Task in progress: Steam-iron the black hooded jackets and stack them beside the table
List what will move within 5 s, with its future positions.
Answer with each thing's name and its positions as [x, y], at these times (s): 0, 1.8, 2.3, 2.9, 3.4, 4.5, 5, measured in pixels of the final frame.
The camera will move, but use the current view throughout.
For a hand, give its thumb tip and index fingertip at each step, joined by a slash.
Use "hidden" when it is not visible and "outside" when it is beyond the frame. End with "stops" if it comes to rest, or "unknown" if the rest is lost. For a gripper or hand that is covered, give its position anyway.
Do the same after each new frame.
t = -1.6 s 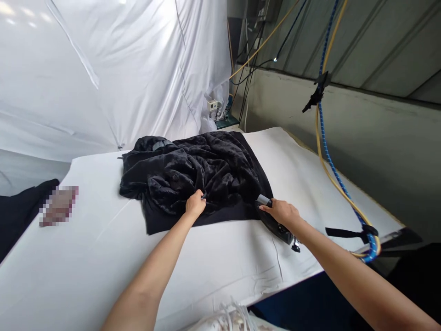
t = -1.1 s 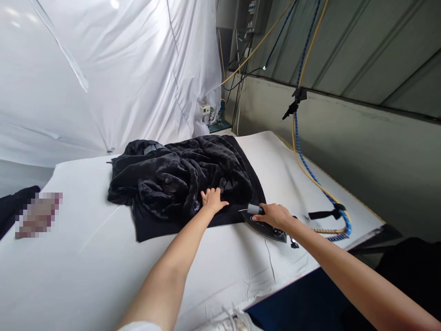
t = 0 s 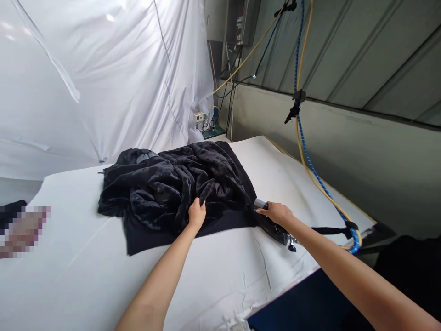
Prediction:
black hooded jacket: [176, 196] [170, 190] [166, 194] [166, 206] [170, 200] stops
steam iron with hose: [274, 225] [272, 200] stops
left hand: [203, 202]/[202, 203] [125, 215]/[113, 201] [115, 228]/[118, 213] [171, 234]/[174, 222] [187, 219]/[186, 207] [232, 214]/[233, 202] [233, 186]/[238, 178]

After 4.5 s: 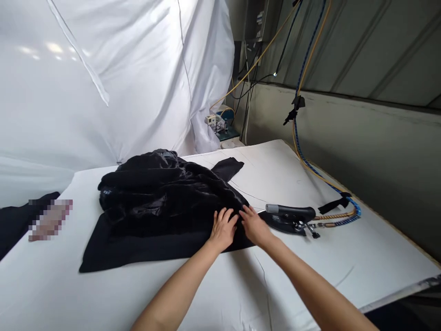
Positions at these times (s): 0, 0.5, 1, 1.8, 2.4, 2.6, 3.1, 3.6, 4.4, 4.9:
black hooded jacket: [169, 210] [171, 208] [184, 205] [184, 205] [184, 205] [184, 205] [184, 205] [171, 206] [169, 202] [163, 203]
steam iron with hose: [286, 219] [285, 220] [290, 223] [263, 232] [260, 229] [248, 233] [211, 240] [173, 246] [150, 247] [142, 241]
left hand: [235, 229]/[237, 214] [238, 196]/[246, 188] [256, 199]/[259, 200] [201, 241]/[200, 238] [188, 244]/[175, 224] [188, 244]/[171, 224] [143, 248]/[133, 239] [109, 239]/[109, 237] [123, 210]/[127, 210] unknown
right hand: [243, 221]/[240, 209] [276, 212]/[279, 207] [280, 207]/[286, 208] [251, 234]/[260, 227] [251, 229]/[253, 217] [238, 234]/[240, 220] [193, 242]/[203, 225] [148, 248]/[167, 231] [123, 249]/[145, 235] [114, 238]/[137, 230]

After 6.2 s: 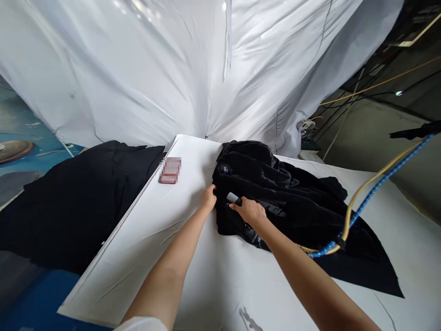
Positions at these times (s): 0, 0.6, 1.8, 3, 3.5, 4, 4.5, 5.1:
black hooded jacket: [291, 208] [289, 206] hidden [273, 208] [273, 208] [282, 208] [264, 177] [258, 189]
steam iron with hose: [245, 219] [230, 213] [267, 241] [354, 272] [419, 271] [427, 268] [427, 268] hidden
left hand: [211, 195]/[217, 189] [202, 184]/[209, 179] unknown
right hand: [231, 203]/[240, 205] [216, 205]/[225, 202] [255, 232]/[262, 227] [345, 257]/[347, 254] [409, 243]/[414, 244] unknown

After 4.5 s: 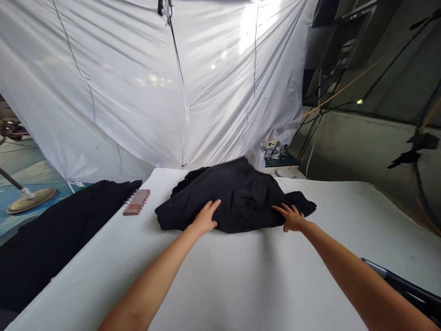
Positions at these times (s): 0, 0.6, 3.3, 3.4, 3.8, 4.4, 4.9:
black hooded jacket: [231, 198] [220, 211] [231, 230] [230, 230] [241, 229] [252, 253] [240, 235]
left hand: [215, 222]/[219, 202] [211, 211]/[216, 213] [189, 205]/[187, 193] [190, 204]/[190, 196] [183, 183]/[189, 180] [210, 226]/[210, 209] [191, 191]/[190, 181]
right hand: [281, 225]/[273, 208] [266, 199]/[267, 194] [243, 176]/[252, 171] unknown

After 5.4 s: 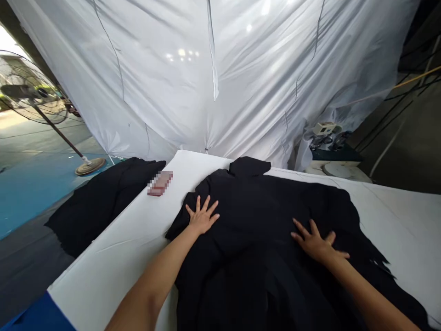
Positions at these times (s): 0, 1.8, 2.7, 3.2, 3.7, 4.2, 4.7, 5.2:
black hooded jacket: [276, 253] [263, 267] [250, 259] [258, 260] stops
steam iron with hose: hidden outside outside outside outside [272, 242] [327, 228] [296, 194]
left hand: [218, 211]/[217, 198] [196, 211]/[197, 206] [237, 240]/[241, 225] [258, 264]/[258, 236] [234, 230]/[238, 222] [204, 212]/[201, 200] [197, 193]/[192, 187] [199, 192]/[193, 193]
right hand: [293, 226]/[297, 214] [381, 244]/[376, 236] [359, 271]/[371, 266] outside outside [255, 224]/[266, 224] [316, 210]/[331, 216] [284, 183]/[298, 187]

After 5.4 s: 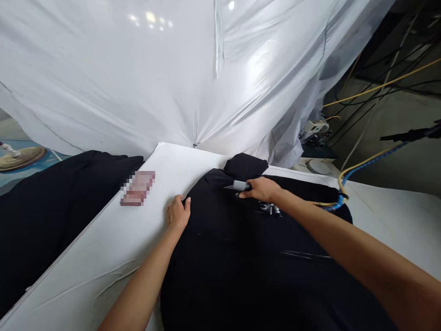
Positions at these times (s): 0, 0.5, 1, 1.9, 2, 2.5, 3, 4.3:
black hooded jacket: [265, 257] [257, 245] [260, 259] [270, 303] [267, 300] [288, 321] stops
steam iron with hose: [252, 198] [234, 175] [205, 226] outside outside [316, 318] [430, 327] outside
left hand: [187, 199]/[183, 197] [178, 205]/[176, 200] [165, 207]/[160, 209] [167, 239]/[163, 245] [168, 240]/[165, 246] [226, 301]/[206, 259] [240, 300]/[222, 257] outside
right hand: [240, 194]/[247, 190] [221, 170]/[232, 167] [200, 229]/[209, 216] outside outside [280, 285]/[287, 268] [370, 279]/[380, 275] [363, 290]/[371, 284]

